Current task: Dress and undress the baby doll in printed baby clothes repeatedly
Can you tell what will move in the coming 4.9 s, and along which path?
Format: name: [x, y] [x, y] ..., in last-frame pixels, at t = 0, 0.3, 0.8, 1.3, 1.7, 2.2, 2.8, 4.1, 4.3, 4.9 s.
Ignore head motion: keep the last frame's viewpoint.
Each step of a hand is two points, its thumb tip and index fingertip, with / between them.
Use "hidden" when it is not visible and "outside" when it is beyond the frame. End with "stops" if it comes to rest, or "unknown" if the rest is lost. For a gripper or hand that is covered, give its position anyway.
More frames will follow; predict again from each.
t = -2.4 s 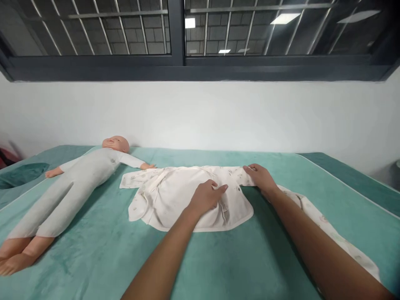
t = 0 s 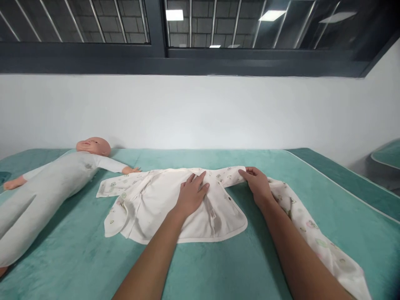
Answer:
printed white baby shirt: [174, 203] [175, 202] [173, 202] [172, 203] [174, 202] [174, 202] [175, 203] [185, 200] stops
left hand: [207, 184]/[206, 173] [204, 175]/[199, 164] [204, 181]/[198, 164] [204, 183]/[203, 190] [235, 242]/[219, 223] [229, 227]/[230, 227] [220, 197]/[220, 199] [153, 204]/[159, 189] [55, 188]/[51, 178] [19, 176]/[46, 182]
right hand: [241, 171]/[242, 173] [241, 173]/[241, 169] [238, 176]/[238, 167] [215, 183]/[215, 174] [222, 180]/[221, 173] [222, 179]/[219, 174] [243, 175]/[242, 170] [220, 173]/[220, 168] [155, 167]/[159, 164] [74, 149]/[82, 155]

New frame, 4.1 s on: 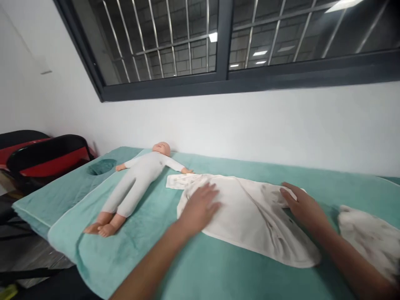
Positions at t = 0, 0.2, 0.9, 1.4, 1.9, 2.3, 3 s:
baby doll with white cloth body: [145, 171] [145, 171] [147, 168] [194, 168] [246, 200] [241, 194] [244, 196]
printed white baby shirt: [242, 212] [242, 212] [242, 212] [242, 212] [242, 212] [218, 214] [211, 205]
left hand: [218, 203]/[220, 191] [150, 176]/[147, 168] [134, 164]/[142, 171] [181, 165]/[183, 158] [222, 188]/[229, 198] [216, 196]/[221, 193] [191, 176]/[192, 176]
right hand: [279, 190]/[277, 184] [217, 172]/[216, 170] [154, 150]/[156, 155] [187, 130]/[186, 132] [243, 167]/[248, 154] [196, 185]/[200, 184] [199, 180]/[204, 179]

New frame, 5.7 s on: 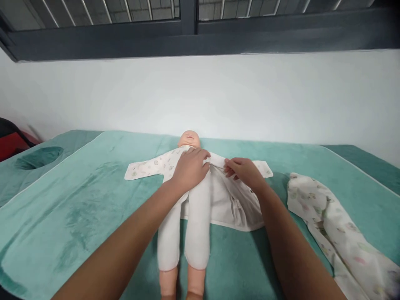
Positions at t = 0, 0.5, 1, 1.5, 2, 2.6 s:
baby doll with white cloth body: [191, 183] [187, 175] [180, 173] [187, 175] [184, 183] [184, 183]
printed white baby shirt: [209, 187] [214, 187] [211, 186] [208, 175] [194, 176] [188, 175]
left hand: [208, 162]/[210, 159] [220, 160]/[222, 155] [206, 159]/[213, 160] [220, 155]/[219, 157] [201, 146]/[200, 141] [193, 152]/[200, 148]
right hand: [224, 161]/[226, 171] [236, 167]/[244, 171] [242, 163]/[244, 168] [222, 159]/[217, 152] [196, 183]/[186, 170] [183, 189]/[180, 179]

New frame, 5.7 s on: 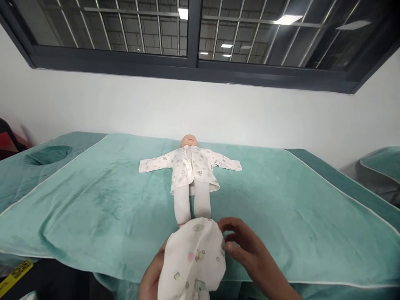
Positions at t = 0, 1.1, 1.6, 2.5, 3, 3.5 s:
printed white baby pants: [193, 260] [176, 278] [189, 239] [221, 248] [212, 253] [216, 263]
left hand: [171, 257]/[177, 242] [167, 239]/[167, 251] [186, 204]/[189, 192] [211, 226]/[212, 207] [210, 230]/[211, 210] [209, 265]/[208, 225]
right hand: [225, 243]/[220, 232] outside/[191, 294] [217, 222]/[217, 256] [229, 179]/[210, 185] [225, 185]/[205, 189] [218, 230]/[201, 222]

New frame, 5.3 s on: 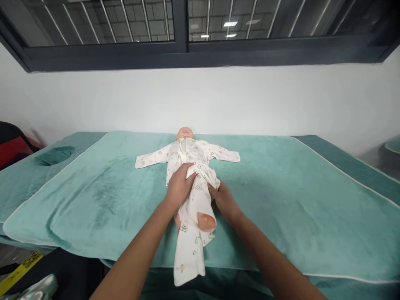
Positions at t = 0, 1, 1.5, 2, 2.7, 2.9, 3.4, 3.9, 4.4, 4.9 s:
printed white baby pants: [195, 212] [187, 214] [180, 216] [176, 210] [181, 216] [186, 236] [184, 238] [180, 232] [173, 226] [175, 228]
left hand: [195, 173]/[195, 168] [185, 189]/[191, 186] [178, 173]/[185, 173] [169, 178]/[177, 174] [167, 191]/[175, 185] [165, 222]/[168, 213] [163, 238]/[165, 231] [155, 212]/[158, 209] [159, 193]/[159, 194] [157, 212]/[157, 209]
right hand: [206, 185]/[204, 181] [186, 179]/[189, 177] [178, 192]/[176, 190] [174, 190]/[171, 187] [172, 191]/[174, 190] [174, 209]/[179, 204] [174, 217]/[183, 211] [170, 217]/[171, 210] [171, 211]/[169, 204] [176, 198]/[175, 198]

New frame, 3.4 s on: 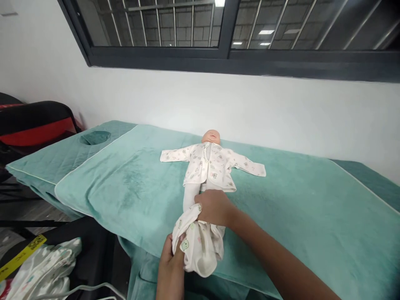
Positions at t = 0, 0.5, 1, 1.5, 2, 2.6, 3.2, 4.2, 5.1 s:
printed white baby pants: [200, 239] [199, 231] [191, 224] [193, 226] [197, 211] [196, 208] [198, 208] [200, 205] [206, 204]
left hand: [186, 233]/[185, 227] [180, 206]/[181, 204] [183, 189]/[182, 190] [181, 207]/[180, 204] [182, 187]/[184, 184] [180, 177]/[182, 169] [177, 161]/[178, 162] [186, 167]/[185, 168] [195, 167]/[193, 167]
right hand: [195, 215]/[204, 212] [195, 215]/[195, 208] [195, 209]/[192, 202] [199, 198]/[198, 198] [205, 184]/[201, 186] [206, 182]/[205, 179] [251, 168]/[250, 170] [223, 179]/[224, 182] [225, 165]/[226, 166]

